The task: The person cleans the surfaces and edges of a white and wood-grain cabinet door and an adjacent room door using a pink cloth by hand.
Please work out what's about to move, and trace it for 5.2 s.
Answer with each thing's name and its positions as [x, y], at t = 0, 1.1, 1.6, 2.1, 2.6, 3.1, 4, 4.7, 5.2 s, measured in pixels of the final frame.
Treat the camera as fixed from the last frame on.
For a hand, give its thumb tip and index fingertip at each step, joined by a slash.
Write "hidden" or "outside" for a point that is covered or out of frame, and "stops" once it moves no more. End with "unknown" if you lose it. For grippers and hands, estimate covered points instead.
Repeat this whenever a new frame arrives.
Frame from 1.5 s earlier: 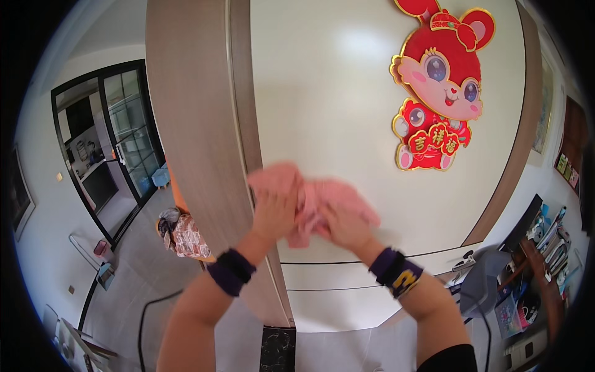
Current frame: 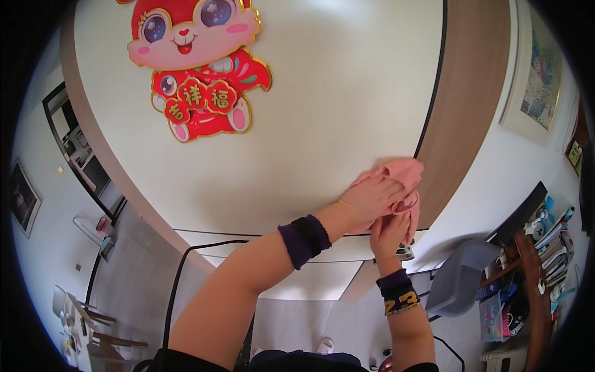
pink cloth: [398, 186] [201, 212] [108, 75] [117, 104] [98, 53] [139, 165] [98, 94] [95, 30] [105, 97]
left hand: [389, 212]/[394, 199] [190, 216]/[191, 214] [114, 73]/[102, 51] [119, 105]/[104, 81] [107, 52]/[102, 40] [144, 172]/[131, 146] [103, 95]/[88, 81] unknown
right hand: [376, 217]/[396, 202] [207, 241]/[203, 233] [119, 100]/[102, 75] [128, 125]/[117, 105] [100, 73]/[85, 64] [148, 187]/[129, 172] [100, 114]/[94, 99] [81, 36]/[85, 15] [110, 120]/[103, 99]

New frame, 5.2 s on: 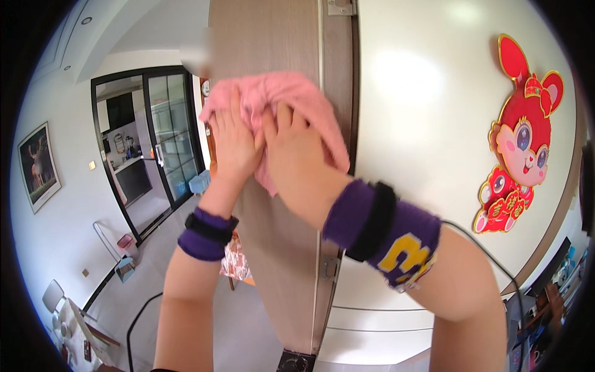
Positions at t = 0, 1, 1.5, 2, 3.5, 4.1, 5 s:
pink cloth: [274, 112] [354, 250] [398, 102] [374, 15] [554, 102] [512, 231] [470, 283]
left hand: [265, 120]/[233, 87] [356, 259]/[348, 231] [406, 124]/[398, 90] [392, 43]/[364, 17] [546, 110]/[547, 60] [506, 240]/[521, 214] [458, 289]/[469, 271]
right hand: [276, 152]/[275, 113] [344, 289]/[344, 268] [402, 164]/[395, 117] [393, 51]/[362, 12] [558, 130]/[560, 105] [501, 255]/[507, 246] [471, 296]/[474, 293]

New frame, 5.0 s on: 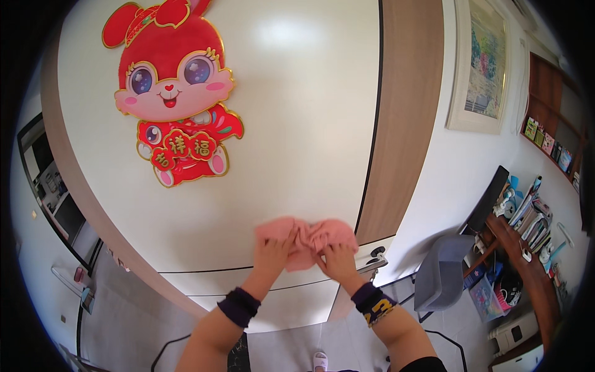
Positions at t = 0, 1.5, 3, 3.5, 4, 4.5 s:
pink cloth: [306, 240] [399, 55] [390, 93] [365, 230] [322, 238] [242, 267]
left hand: [291, 249]/[292, 227] [370, 43]/[373, 19] [389, 110]/[397, 71] [363, 239]/[363, 224] [319, 243]/[321, 224] [232, 273]/[214, 255]
right hand: [317, 255]/[321, 251] [422, 47]/[434, 38] [392, 126]/[404, 91] [358, 247]/[371, 227] [324, 261]/[335, 243] [254, 287]/[244, 273]

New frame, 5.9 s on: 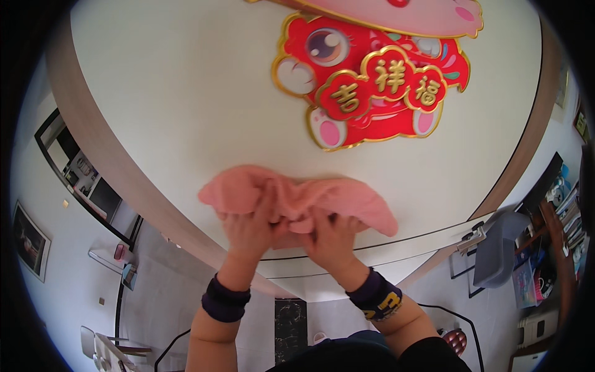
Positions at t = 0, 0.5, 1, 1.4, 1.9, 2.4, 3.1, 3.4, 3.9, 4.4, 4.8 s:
pink cloth: [297, 202] [281, 254] [388, 243] [445, 225] [415, 239] [327, 256] [454, 215] [475, 213] [500, 182] [504, 170] [495, 195]
left hand: [286, 210]/[273, 183] [278, 259]/[266, 245] [374, 262]/[379, 243] [429, 245]/[444, 228] [394, 261]/[410, 244] [307, 273]/[310, 256] [431, 240]/[446, 222] [460, 233]/[475, 219] [452, 248]/[468, 235] [462, 247]/[476, 235] [464, 246]/[475, 234]
right hand: [299, 225]/[306, 203] [276, 268]/[275, 254] [384, 256]/[393, 240] [436, 228]/[448, 215] [413, 240]/[418, 233] [320, 272]/[329, 259] [443, 213]/[462, 205] [473, 206]/[479, 202] [502, 177]/[509, 168] [511, 157]/[507, 146] [497, 182]/[495, 167]

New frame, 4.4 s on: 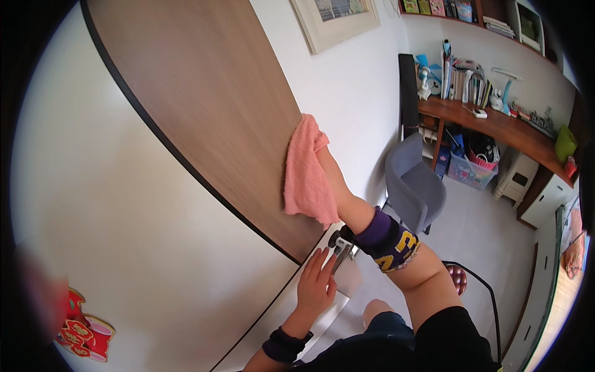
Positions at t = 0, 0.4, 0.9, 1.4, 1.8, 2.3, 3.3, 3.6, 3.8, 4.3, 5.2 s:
pink cloth: [307, 170] [321, 201] [200, 16] outside hidden hidden [252, 105] [304, 200] [325, 217] [341, 237] [349, 239]
left hand: [329, 277]/[334, 256] [339, 264]/[341, 245] [338, 221]/[342, 204] [335, 179]/[339, 158] [310, 135]/[311, 108] [312, 149]/[313, 116] [346, 198]/[349, 172] [348, 239]/[353, 217] [350, 252]/[356, 232] [354, 266]/[357, 248] [352, 266]/[355, 252]
right hand: [300, 151]/[295, 137] [312, 186]/[302, 169] [200, 8]/outside outside unknown

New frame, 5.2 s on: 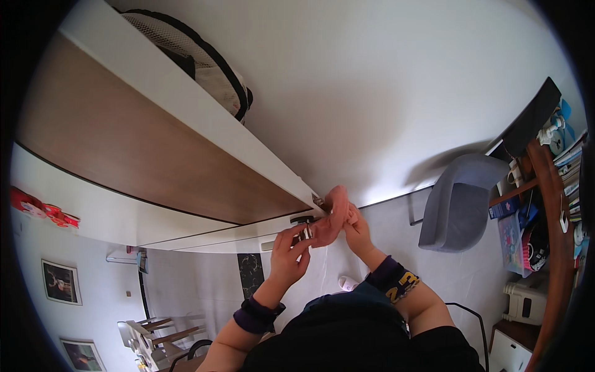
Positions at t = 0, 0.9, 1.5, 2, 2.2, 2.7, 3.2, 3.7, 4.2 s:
pink cloth: [333, 216] [335, 215] [320, 237] [310, 237] [315, 233] [314, 243] [279, 250] [299, 232] [301, 241]
left hand: [303, 247]/[314, 240] [300, 249]/[314, 240] [289, 251]/[299, 242] [259, 267]/[265, 268] [255, 266]/[262, 268] [251, 266]/[255, 268] [248, 271]/[252, 273] [243, 274]/[246, 275] [238, 279]/[240, 281]
right hand: [341, 218]/[338, 204] [323, 229]/[322, 220] [321, 254]/[315, 251] [315, 219]/[318, 213] [317, 221]/[318, 218] [330, 235]/[321, 227] [277, 240]/[277, 244] [295, 241]/[295, 228] [301, 247]/[301, 236]

